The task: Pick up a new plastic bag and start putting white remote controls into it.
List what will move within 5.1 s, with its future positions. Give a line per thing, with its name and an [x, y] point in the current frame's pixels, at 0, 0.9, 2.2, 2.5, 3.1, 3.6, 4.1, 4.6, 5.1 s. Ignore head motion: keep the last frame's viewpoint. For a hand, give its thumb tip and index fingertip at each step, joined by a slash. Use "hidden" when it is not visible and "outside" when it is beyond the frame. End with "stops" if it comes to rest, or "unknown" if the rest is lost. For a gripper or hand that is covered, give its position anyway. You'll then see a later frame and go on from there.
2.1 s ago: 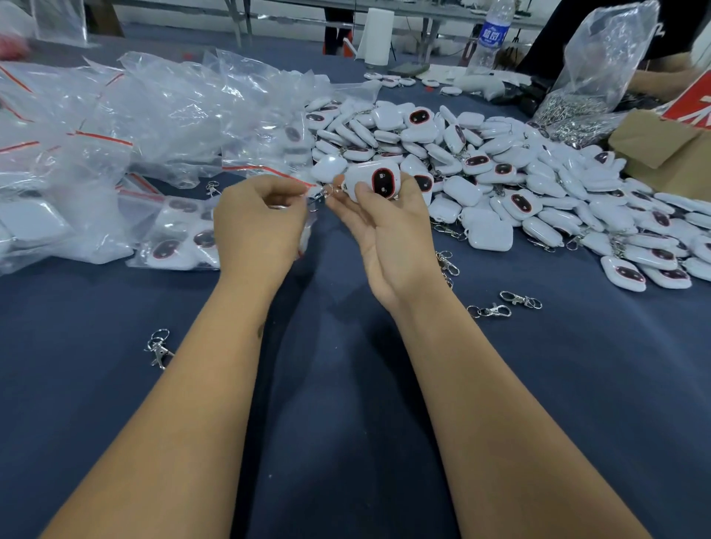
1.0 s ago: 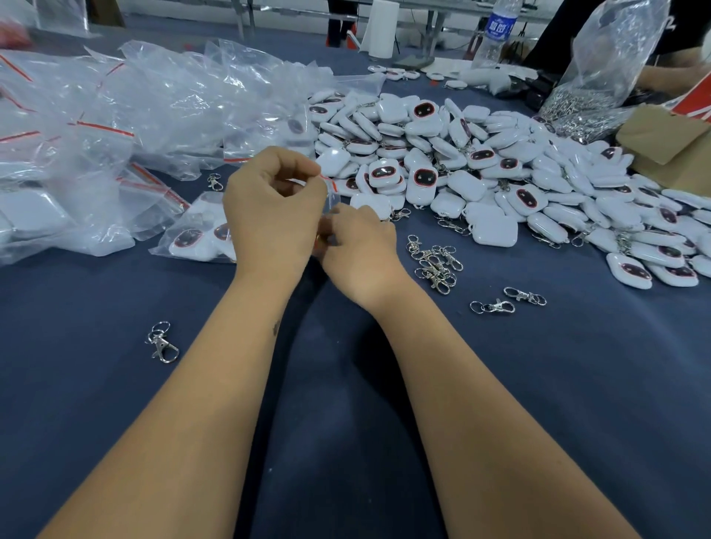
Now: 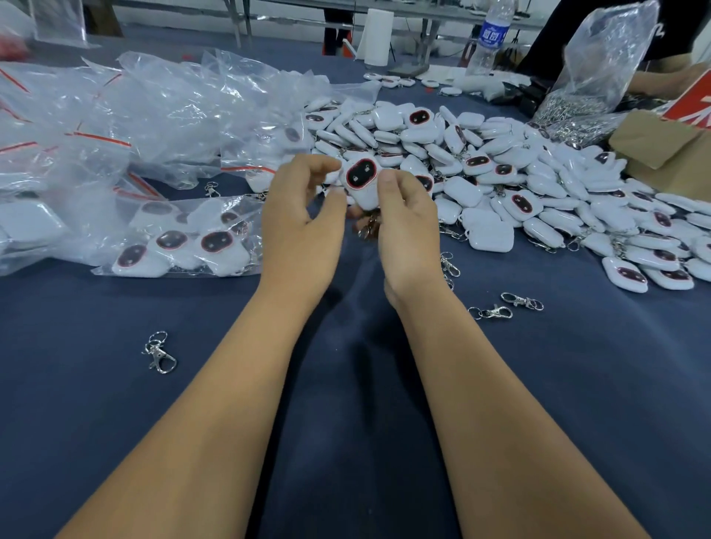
clear zip bag of white remotes: [189, 236] [189, 236] [189, 236] [189, 236] [189, 236] [195, 236] [225, 235] stops
white remote control keychain: [363, 181] [348, 211] [348, 208] [348, 204] [355, 199] [370, 196] [384, 187] [357, 206] hidden
left hand: [333, 191]/[343, 168] [340, 204]/[353, 190] [343, 199]/[353, 188] [342, 200]/[355, 188] [326, 184]/[341, 178] [287, 227]/[295, 225] [325, 194]/[327, 174] [310, 187]/[308, 163] [310, 176]/[310, 160]
right hand: [383, 174]/[362, 184] [347, 205]/[345, 203] [349, 211]/[347, 202] [344, 216]/[344, 197] [351, 213]/[349, 195] [358, 210]/[370, 195] [371, 185]/[370, 175] [347, 209]/[354, 211] [320, 231]/[308, 228]

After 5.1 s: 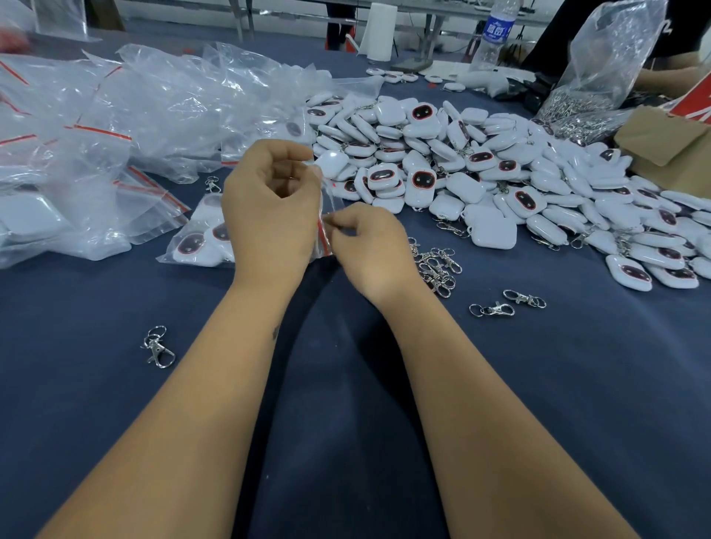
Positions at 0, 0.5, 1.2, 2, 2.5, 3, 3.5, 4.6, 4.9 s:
clear zip bag of white remotes: [220, 231] [235, 231] [199, 232] stops
white remote control keychain: [420, 188] [416, 190] [397, 196] [361, 192] [363, 187] [361, 187] [367, 190] stops
left hand: [311, 170]/[311, 153] [346, 228]/[345, 211] [338, 218]/[345, 177] [352, 194]/[360, 187] [358, 198]/[376, 197] [355, 197]/[367, 192] [350, 199]/[365, 177] [367, 203]/[376, 205] [367, 202]/[382, 219]
right hand: [321, 227]/[309, 223] [406, 202]/[406, 185] [388, 211]/[377, 172] [375, 194]/[384, 186] [362, 204]/[355, 198] [362, 204]/[357, 197] [366, 201]/[358, 186] [378, 189]/[375, 177] [377, 189]/[369, 174]

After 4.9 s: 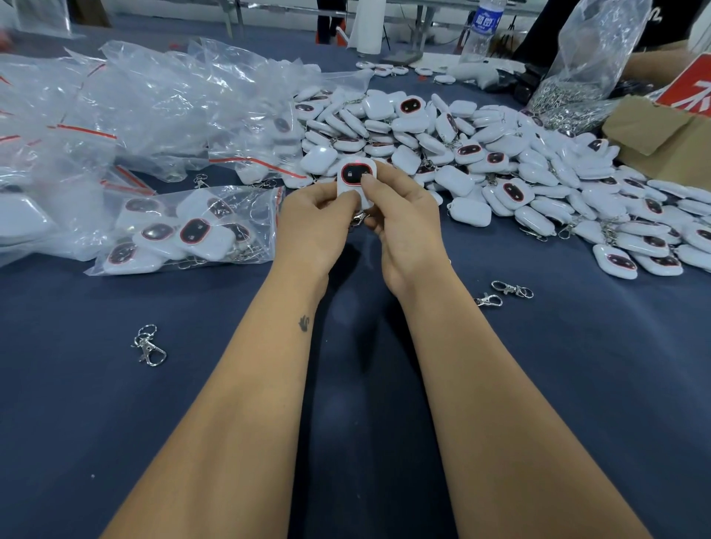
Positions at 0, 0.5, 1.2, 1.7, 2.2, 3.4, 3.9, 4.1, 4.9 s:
clear zip bag of white remotes: [187, 230] [187, 230] [235, 226] [220, 229] [237, 229] [197, 231] stops
white remote control keychain: [355, 182] [374, 180] [367, 181] [332, 191] hidden hidden hidden hidden hidden
white remote control keychain: hidden hidden hidden hidden hidden [353, 188] [342, 185] [306, 179] [351, 193]
left hand: [355, 197]/[369, 213] [322, 181]/[329, 155] [323, 202]/[327, 172] [296, 180]/[304, 151] [319, 180]/[331, 163] [323, 180]/[330, 168] [343, 183]/[345, 181] [312, 186]/[312, 183] [346, 196]/[363, 189]
right hand: [364, 184]/[357, 169] [373, 182]/[380, 172] [348, 192]/[359, 174] [321, 201]/[335, 222] [317, 232]/[302, 229] [370, 182]/[363, 180] [356, 178]/[371, 157] [333, 176]/[333, 167] [355, 196]/[343, 196]

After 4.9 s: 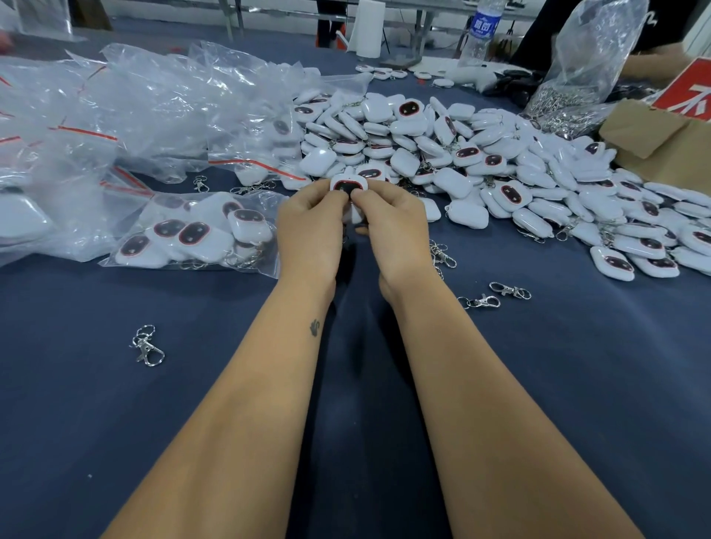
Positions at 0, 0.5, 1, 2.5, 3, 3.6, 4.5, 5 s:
clear zip bag of white remotes: [196, 232] [196, 232] [196, 232] [196, 232] [196, 232] [189, 228] [227, 230] [351, 194]
white remote control keychain: [350, 194] [354, 198] [351, 196] [351, 194] [368, 185] [369, 175] hidden hidden
left hand: [345, 198]/[361, 191] [341, 205]/[353, 205] [345, 194]/[354, 186] [339, 203]/[343, 189] [349, 195]/[360, 195] [268, 194]/[283, 187] [331, 177]/[334, 148] [365, 197]/[371, 159]
right hand: [353, 198]/[342, 197] [359, 195]/[346, 192] [354, 198]/[345, 196] [348, 214]/[343, 198] [358, 201]/[355, 195] [361, 184]/[369, 174] [321, 216]/[304, 218] [407, 190]/[410, 176]

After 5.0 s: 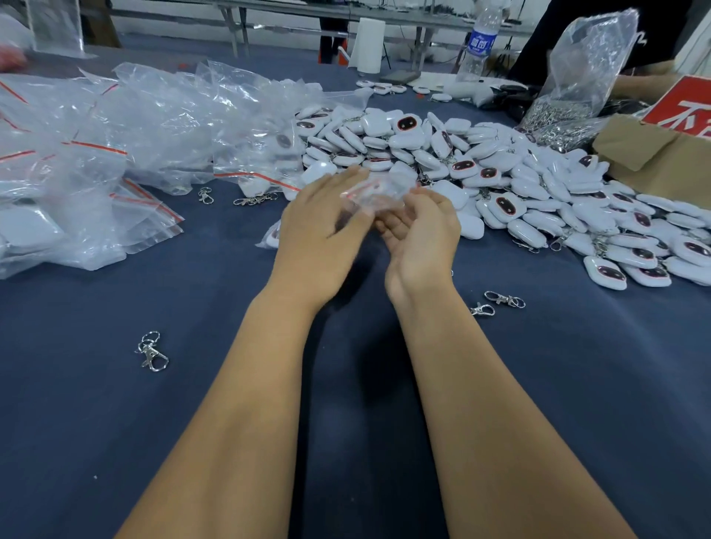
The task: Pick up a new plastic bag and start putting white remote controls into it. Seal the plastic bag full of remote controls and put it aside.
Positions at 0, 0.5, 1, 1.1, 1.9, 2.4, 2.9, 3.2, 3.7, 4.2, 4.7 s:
clear zip bag of white remotes: [350, 206] [331, 207] [335, 209] [339, 209] [349, 210] [353, 215] [354, 220] [351, 222] [345, 219] [387, 198] [253, 163]
left hand: [363, 209]/[369, 173] [275, 138]/[313, 181] [298, 145]/[305, 175] [299, 145]/[306, 174] [314, 155]/[324, 171] [337, 164]/[343, 178] [351, 173]/[353, 180] [344, 177]/[342, 181] [292, 157]/[324, 171] [400, 253]/[383, 185] [260, 166]/[246, 156]
right hand: [404, 202]/[407, 188] [372, 171]/[366, 170] [385, 170]/[384, 182] [391, 169]/[390, 182] [380, 174]/[379, 178] [367, 175]/[366, 176] [355, 182]/[355, 183] [349, 186]/[349, 184] [384, 167]/[351, 182] [453, 182]/[409, 169] [303, 218]/[326, 169]

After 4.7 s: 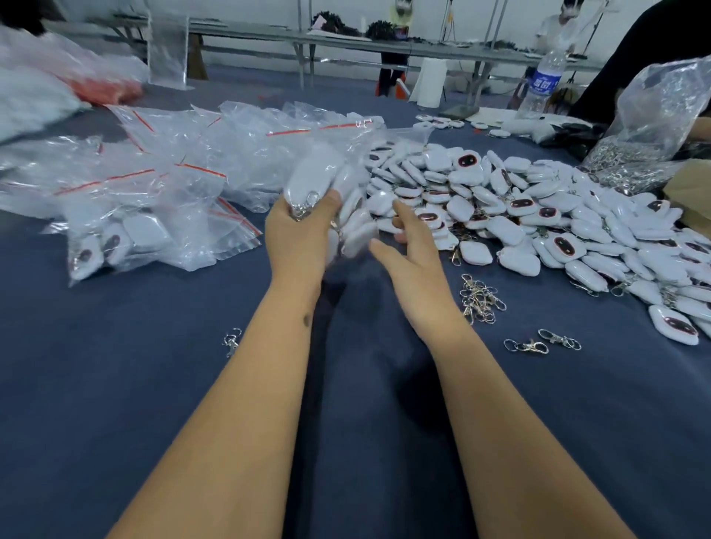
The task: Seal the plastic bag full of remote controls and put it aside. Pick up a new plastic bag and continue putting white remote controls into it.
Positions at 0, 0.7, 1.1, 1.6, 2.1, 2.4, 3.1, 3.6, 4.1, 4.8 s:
clear zip bag of white remotes: [328, 191] [161, 199] stops
empty clear zip bag: [328, 179] [328, 179] [323, 176] [327, 212] [367, 214] [350, 217] [304, 228] [300, 227] [299, 229] [314, 227]
white remote control keychain: [475, 252] [475, 252] [475, 252] [475, 252] [475, 252] [475, 252] [436, 231] [412, 227] [410, 231] [404, 243]
left hand: [335, 194]/[323, 185] [173, 199]/[89, 138] [329, 232]/[348, 181] [379, 219]/[385, 217] [352, 212]/[369, 195] [376, 221]/[376, 242] [353, 228]/[358, 237] [356, 226]/[373, 226] [384, 234]/[388, 216] [395, 239]/[407, 224]
right hand: [369, 243]/[391, 201] [350, 261]/[340, 251] [355, 257]/[345, 265] [385, 236]/[376, 219] [413, 245]/[409, 226] [405, 217]/[410, 209] [457, 230]/[447, 231] [407, 231]/[414, 215] [406, 243]/[413, 224] [406, 239]/[400, 227]

